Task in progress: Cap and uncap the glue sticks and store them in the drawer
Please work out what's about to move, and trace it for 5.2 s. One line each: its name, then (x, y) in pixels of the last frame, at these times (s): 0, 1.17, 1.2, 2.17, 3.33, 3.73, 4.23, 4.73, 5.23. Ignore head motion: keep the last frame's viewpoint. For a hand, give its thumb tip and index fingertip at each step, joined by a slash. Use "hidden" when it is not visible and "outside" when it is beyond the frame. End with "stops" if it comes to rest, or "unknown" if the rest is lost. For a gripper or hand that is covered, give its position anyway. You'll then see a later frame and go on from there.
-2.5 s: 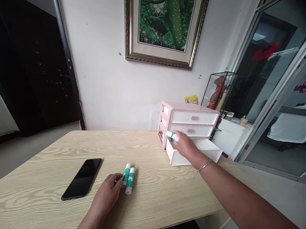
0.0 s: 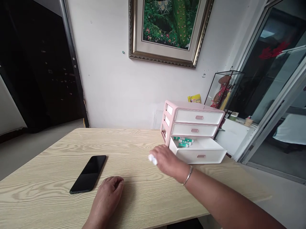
white plastic drawer with pink handle: (198, 152) (198, 152) (198, 153) (193, 147) (191, 143) stops
left hand: (123, 180)/(124, 183) (123, 180)/(124, 184) (123, 180)/(124, 184) (123, 180)/(124, 184) (123, 180)/(125, 182) (129, 166)/(126, 146) (124, 166)/(119, 127) (122, 165)/(116, 130) (124, 162)/(120, 131)
right hand: (155, 161)/(151, 160) (192, 150)/(194, 144) (193, 153)/(196, 146) (182, 146)/(197, 143) (165, 157)/(169, 148) (153, 163)/(149, 142) (171, 150)/(164, 126) (170, 146)/(172, 126) (168, 145)/(168, 125)

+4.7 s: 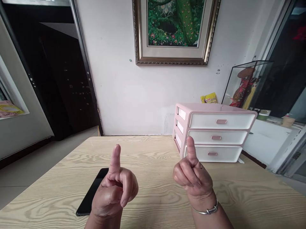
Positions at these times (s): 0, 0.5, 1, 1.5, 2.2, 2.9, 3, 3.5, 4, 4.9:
white plastic drawer with pink handle: (213, 154) (213, 154) (213, 154) (213, 154) (213, 154) (211, 154) (211, 155) (218, 161) (226, 169) (225, 168)
left hand: (126, 195)/(119, 147) (131, 185)/(125, 145) (130, 182)/(124, 145) (131, 180)/(125, 144) (142, 176)/(142, 183) (141, 186)/(140, 191) (141, 185)/(140, 191) (141, 186)/(140, 192) stops
right hand: (189, 168)/(188, 139) (185, 165)/(182, 135) (184, 163)/(181, 137) (180, 164)/(178, 140) (198, 162)/(198, 159) (210, 151)/(208, 154) (209, 151)/(206, 153) (216, 161)/(217, 164) (225, 176)/(225, 180) unknown

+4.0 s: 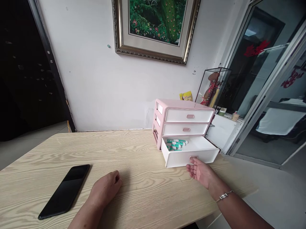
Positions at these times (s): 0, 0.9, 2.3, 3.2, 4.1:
green and white glue stick: hidden hidden hidden (112, 196) (126, 179)
green and white glue stick: hidden hidden hidden (110, 210) (129, 187)
left hand: (118, 179)/(117, 184) (118, 180)/(117, 184) (118, 179)/(118, 183) (122, 167)/(127, 167) (127, 171)/(128, 172)

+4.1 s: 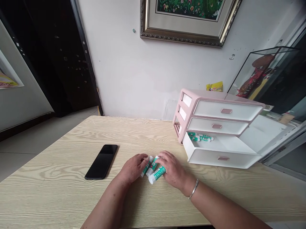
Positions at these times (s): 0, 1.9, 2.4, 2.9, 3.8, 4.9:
green and white glue stick: hidden hidden hidden hidden (173, 180) (162, 170)
green and white glue stick: hidden hidden hidden hidden (179, 186) (169, 183)

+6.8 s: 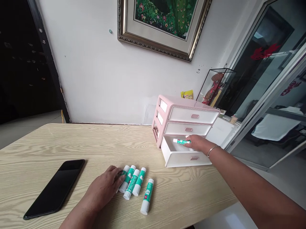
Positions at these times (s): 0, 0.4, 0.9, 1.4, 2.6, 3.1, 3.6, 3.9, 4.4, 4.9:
white plastic drawer with pink handle: (191, 155) (191, 155) (191, 155) (191, 155) (190, 151) (183, 143) stops
green and white glue stick: (123, 176) (123, 176) (123, 176) (123, 176) (123, 176) (123, 176) (123, 176) (122, 176) (121, 174) (135, 173)
green and white glue stick: (182, 142) (188, 135) (159, 177) (153, 172) (158, 190) stops
green and white glue stick: (188, 138) (194, 138) (163, 195) (149, 189) (152, 191) stops
white glue stick cap: hidden hidden hidden hidden hidden hidden (125, 168) (126, 167) (125, 167) (139, 167)
left hand: (123, 174)/(125, 171) (123, 174)/(125, 172) (124, 174)/(124, 171) (122, 176)/(123, 171) (121, 176)/(122, 172) (121, 175)/(123, 172) (120, 178)/(122, 174) (116, 185)/(121, 174) (120, 175)/(117, 179) (134, 176)/(133, 175)
right hand: (185, 145)/(186, 144) (191, 140)/(189, 136) (162, 180)/(160, 184) (158, 175)/(155, 178) (179, 157)/(188, 151) (174, 148)/(181, 142) unknown

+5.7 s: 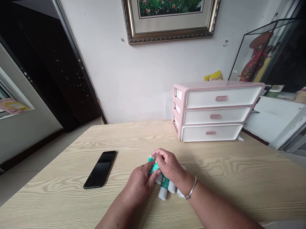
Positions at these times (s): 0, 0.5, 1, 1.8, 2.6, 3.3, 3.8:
green and white glue stick: (154, 169) (153, 171) (142, 165) (122, 166) (119, 168) (116, 171) (116, 171)
green and white glue stick: (150, 161) (150, 161) (150, 161) (150, 161) (150, 161) (147, 164) (142, 165)
white glue stick cap: hidden hidden (178, 146) (175, 150) (175, 152) (174, 155) hidden
left hand: (160, 170)/(160, 168) (159, 172)/(160, 177) (143, 162)/(145, 171) (124, 166)/(121, 166) (123, 163)/(123, 161) (143, 169)/(143, 170) (139, 159)/(139, 159)
right hand: (157, 156)/(151, 157) (157, 159)/(151, 162) (175, 141)/(169, 143) (177, 152)/(174, 149) (178, 154)/(174, 151) (177, 156)/(172, 153) (165, 151)/(163, 149)

